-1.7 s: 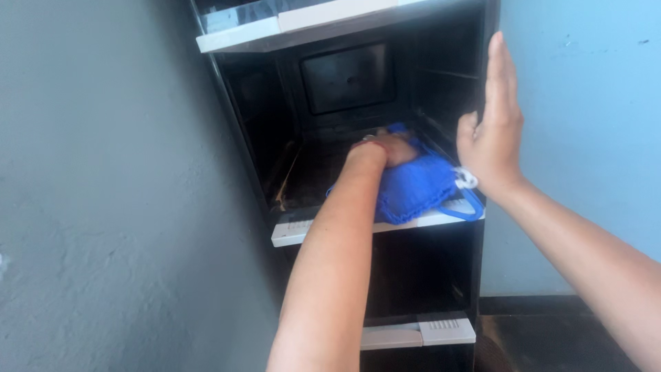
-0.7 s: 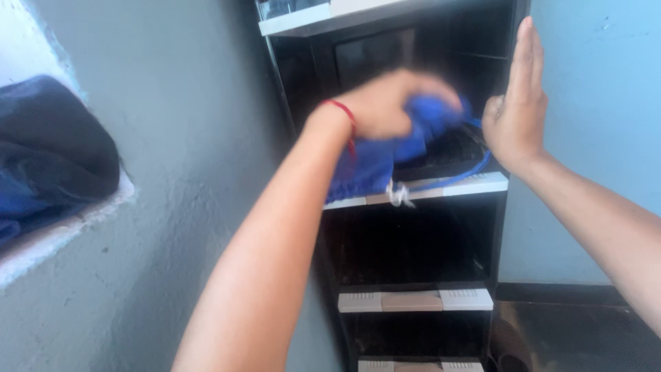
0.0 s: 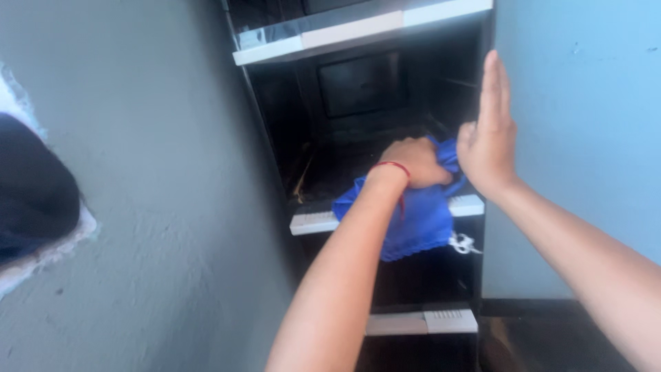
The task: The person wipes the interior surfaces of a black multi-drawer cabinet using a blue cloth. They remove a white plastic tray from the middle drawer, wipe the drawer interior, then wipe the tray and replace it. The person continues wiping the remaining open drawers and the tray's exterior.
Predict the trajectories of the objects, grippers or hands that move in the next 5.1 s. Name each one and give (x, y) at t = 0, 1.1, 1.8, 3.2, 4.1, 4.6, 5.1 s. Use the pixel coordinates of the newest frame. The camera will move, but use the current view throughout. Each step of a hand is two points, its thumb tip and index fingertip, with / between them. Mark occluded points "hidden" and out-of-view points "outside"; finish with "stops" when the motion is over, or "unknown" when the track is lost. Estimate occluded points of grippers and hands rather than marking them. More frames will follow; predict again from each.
blue cloth bag: (415, 212) (395, 91) (398, 129) (372, 127) (373, 120) (410, 112) (380, 97)
left hand: (444, 179)/(429, 162) (385, 88)/(358, 43) (399, 132)/(379, 90) (369, 152)/(326, 117) (399, 160)/(373, 157) (393, 154)/(360, 147) (375, 157)/(343, 133)
right hand: (480, 126)/(499, 53) (383, 137)/(390, 87) (409, 141)/(386, 103) (380, 133)/(361, 125) (380, 124)/(380, 120) (408, 125)/(418, 132) (389, 111)/(402, 103)

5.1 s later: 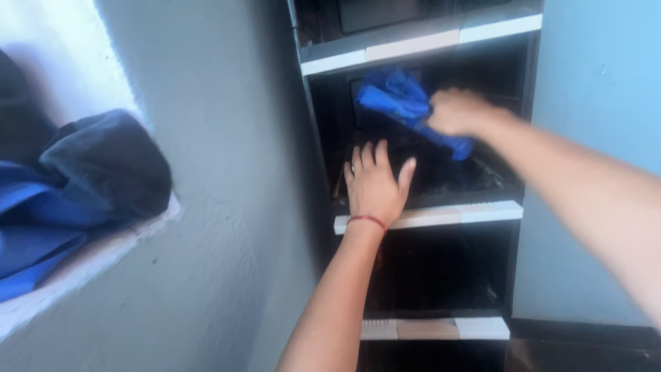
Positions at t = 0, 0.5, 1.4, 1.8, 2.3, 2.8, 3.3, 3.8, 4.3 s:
blue cloth bag: (413, 109) (407, 113) (441, 120) (411, 112) (412, 144) (418, 127) (415, 156) (434, 140) (424, 164)
left hand: (413, 163)/(381, 140) (415, 179)/(393, 180) (413, 167)/(400, 164) (410, 105)/(402, 105) (439, 195)/(402, 164) (394, 176)/(377, 160) (416, 182)/(383, 138) (385, 145)/(352, 103) (352, 137)/(371, 101)
right hand: (423, 122)/(434, 115) (422, 126)/(423, 120) (472, 142)/(474, 151) (414, 151)/(409, 122) (432, 157)/(437, 140) (437, 137)/(445, 120) (427, 164)/(421, 155) (431, 150)/(419, 126) (395, 156)/(401, 145)

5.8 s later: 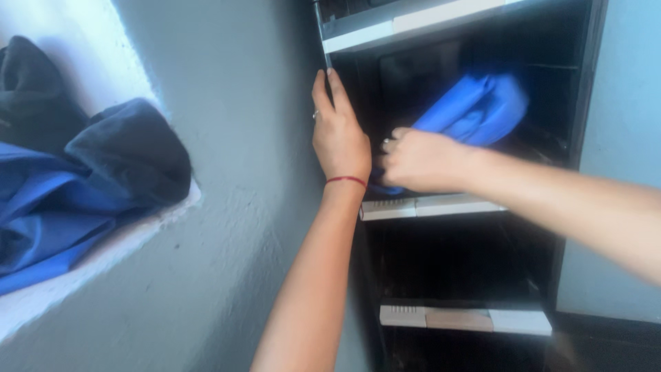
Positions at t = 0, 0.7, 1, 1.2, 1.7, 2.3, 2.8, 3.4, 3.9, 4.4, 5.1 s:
blue cloth bag: (465, 116) (529, 98) (478, 177) (476, 159) (496, 160) (507, 153) (564, 118) (480, 183) (491, 198) (583, 113) (570, 158)
left hand: (343, 126)/(329, 72) (373, 117)/(368, 95) (376, 124)/(372, 102) (378, 128)/(373, 107) (437, 159)/(398, 126) (366, 119)/(405, 128) (394, 126)/(402, 139) (408, 123)/(397, 157) (416, 131)/(399, 164) (426, 148)/(402, 164) (471, 184)/(424, 180)
right hand: (404, 176)/(406, 174) (440, 138)/(423, 140) (440, 175)/(416, 174) (438, 152)/(420, 138) (445, 159)/(450, 139) (446, 188)/(420, 182) (567, 134)/(534, 119) (453, 188)/(446, 171) (458, 190)/(439, 176) (552, 121)/(537, 103) (521, 163)/(516, 144)

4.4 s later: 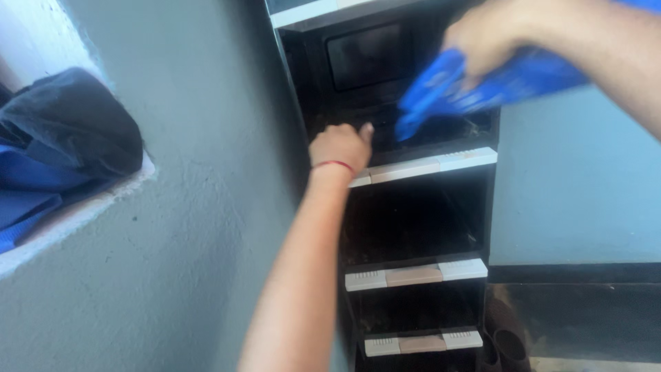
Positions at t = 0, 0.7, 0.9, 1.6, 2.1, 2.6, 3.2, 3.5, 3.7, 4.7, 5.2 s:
blue cloth bag: (496, 85) (490, 126) (494, 92) (507, 128) (505, 130) (499, 130) (488, 136) (491, 137) (487, 138) (403, 131) (401, 130)
white ribbed plastic cabinet flap: (411, 168) (411, 168) (411, 168) (411, 168) (410, 169) (416, 180) (434, 208) (427, 207) (417, 212) (410, 215) (403, 200)
left hand: (369, 124)/(349, 141) (412, 155)/(371, 155) (411, 155)/(375, 153) (427, 161)/(410, 166) (403, 155)/(417, 163) (409, 177)/(418, 181) (426, 221)/(440, 229) (424, 239)/(437, 242) (423, 263)/(422, 260) (431, 251)/(416, 241) (403, 255)/(395, 242)
right hand: (473, 92)/(460, 77) (452, 134)/(448, 117) (448, 111)/(445, 104) (456, 120)/(452, 99) (456, 128)/(455, 101) (453, 126)/(449, 104) (451, 124)/(447, 105) (454, 125)/(443, 103) (461, 121)/(442, 92) (409, 142)/(406, 86) (421, 143)/(414, 78)

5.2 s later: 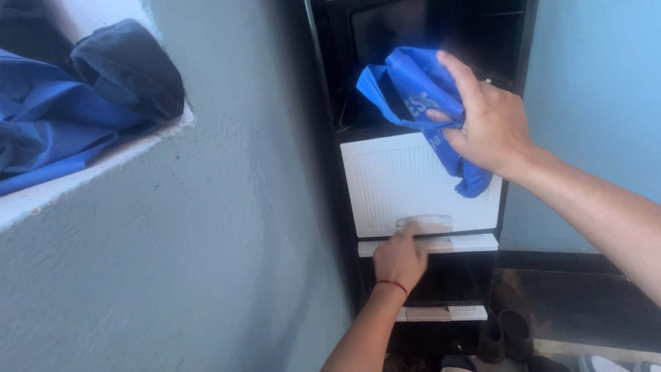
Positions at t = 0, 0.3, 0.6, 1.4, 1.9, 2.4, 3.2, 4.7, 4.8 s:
blue cloth bag: (426, 109) (428, 114) (419, 108) (439, 125) (475, 170) (472, 238) (503, 258) (507, 253) (518, 260)
left hand: (418, 238)/(410, 225) (448, 241)/(427, 239) (441, 242)/(426, 230) (459, 251)/(450, 246) (363, 173)/(339, 154) (421, 192)/(432, 188) (422, 185)/(445, 160) (424, 241)/(422, 214) (418, 244)/(412, 218)
right hand: (445, 123)/(444, 55) (444, 129)/(438, 64) (439, 128)/(435, 62) (445, 148)/(454, 90) (448, 187)/(419, 166) (422, 242)/(414, 227) (458, 247)/(439, 217) (462, 243)/(446, 216) (482, 246)/(464, 220)

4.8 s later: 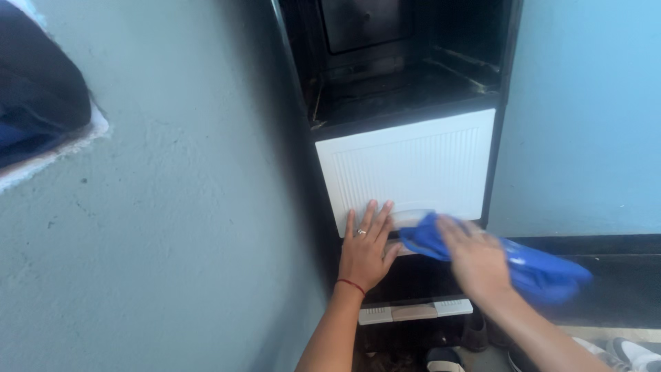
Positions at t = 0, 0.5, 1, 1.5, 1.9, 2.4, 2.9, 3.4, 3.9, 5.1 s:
blue cloth bag: (501, 258) (493, 149) (518, 135) (589, 249) (446, 141) (436, 149) (528, 111) (419, 65) (549, 11) (424, 41)
white ribbed plastic cabinet flap: (406, 174) (407, 181) (403, 177) (407, 187) (407, 188) (413, 193) (419, 196) (407, 173) (408, 142) (406, 144)
left hand: (397, 245)/(390, 218) (419, 246)/(415, 227) (415, 246)/(411, 220) (421, 250)/(416, 234) (416, 253)/(421, 235) (427, 255)/(432, 240) (408, 245)/(417, 234) (370, 205)/(344, 171) (401, 200)/(404, 161) (382, 127)/(371, 133)
right hand: (464, 245)/(445, 217) (469, 157)/(449, 127) (492, 143)/(469, 114) (524, 227)/(514, 210) (437, 164)/(457, 109) (374, 160)/(373, 158) (450, 131)/(459, 139) (469, 125)/(450, 56) (549, 49)/outside (371, 65)/(362, 61)

